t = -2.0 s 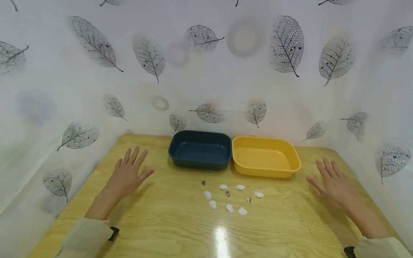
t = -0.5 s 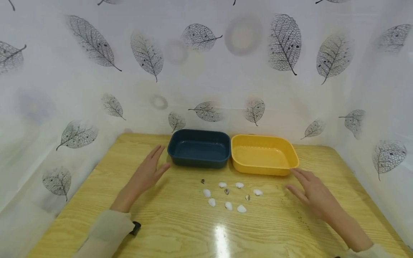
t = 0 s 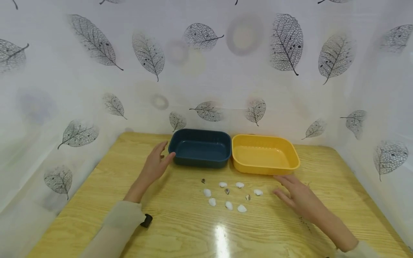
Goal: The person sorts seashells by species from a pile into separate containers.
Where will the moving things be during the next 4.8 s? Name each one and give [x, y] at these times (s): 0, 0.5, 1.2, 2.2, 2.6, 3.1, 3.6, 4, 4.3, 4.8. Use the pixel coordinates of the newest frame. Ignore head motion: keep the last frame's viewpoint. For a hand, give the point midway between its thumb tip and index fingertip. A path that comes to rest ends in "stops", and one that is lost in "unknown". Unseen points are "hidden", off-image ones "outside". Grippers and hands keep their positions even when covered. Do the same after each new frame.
white seashell: [258, 192] [258, 192] [258, 192] [258, 192] [259, 190] [259, 187] [257, 184] [254, 180] [249, 175] [235, 158]
right hand: [274, 184] [261, 191] [257, 192] [257, 195] [258, 194] [257, 191] [255, 187] [252, 183] [248, 177] [233, 161]

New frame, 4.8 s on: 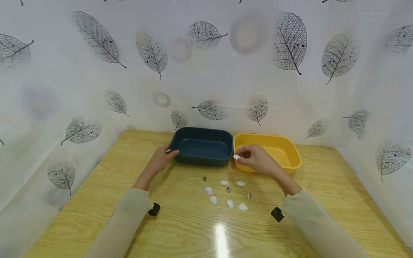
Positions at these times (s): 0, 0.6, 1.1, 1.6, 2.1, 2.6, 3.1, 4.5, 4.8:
white seashell: [237, 157] [225, 145] hidden hidden hidden hidden hidden hidden hidden
right hand: [235, 159] [223, 146] [223, 143] [235, 159] [242, 180] [242, 184] [240, 185] [241, 187] [240, 181]

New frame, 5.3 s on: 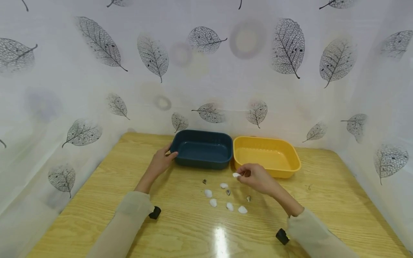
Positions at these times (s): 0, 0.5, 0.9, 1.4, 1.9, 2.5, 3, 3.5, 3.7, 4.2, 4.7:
white seashell: [236, 175] [234, 168] [229, 155] [222, 145] [225, 151] stops
right hand: [237, 177] [234, 170] [228, 158] [222, 146] [222, 144] [238, 171] [242, 193] [243, 208] [243, 210] [242, 212] [242, 214]

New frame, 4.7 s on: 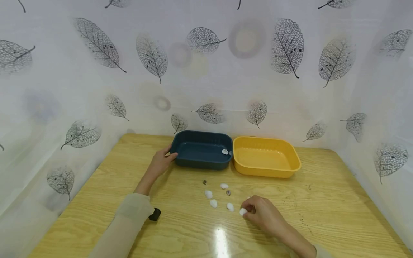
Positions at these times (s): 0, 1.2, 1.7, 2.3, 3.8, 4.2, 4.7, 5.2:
white seashell: [243, 211] [243, 214] [236, 190] [226, 158] [219, 158] stops
right hand: [242, 215] [241, 218] [236, 191] [225, 158] [224, 149] [226, 163] [228, 175] [227, 183]

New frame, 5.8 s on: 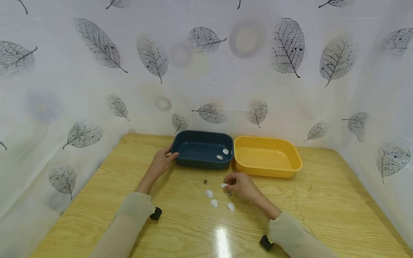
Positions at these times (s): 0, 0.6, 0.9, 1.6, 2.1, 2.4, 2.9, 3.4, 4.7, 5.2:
white seashell: [224, 185] [224, 185] [225, 185] [226, 183] [225, 182] [225, 181] [218, 166] [214, 152] [210, 153] [210, 153]
right hand: [224, 187] [224, 188] [224, 188] [225, 186] [224, 185] [224, 184] [217, 167] [213, 152] [214, 160] [212, 187]

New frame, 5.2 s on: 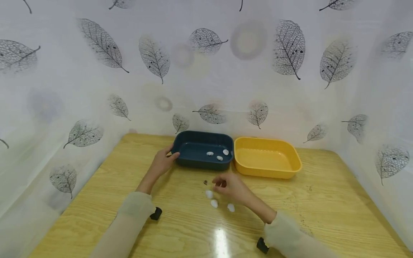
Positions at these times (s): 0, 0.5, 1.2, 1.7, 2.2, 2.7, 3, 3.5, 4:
white seashell: [209, 194] [209, 194] [209, 194] [209, 193] [208, 194] [208, 193] [209, 184] [210, 162] [209, 151]
right hand: [213, 187] [209, 193] [208, 196] [209, 195] [208, 195] [208, 193] [209, 185] [209, 162] [208, 150]

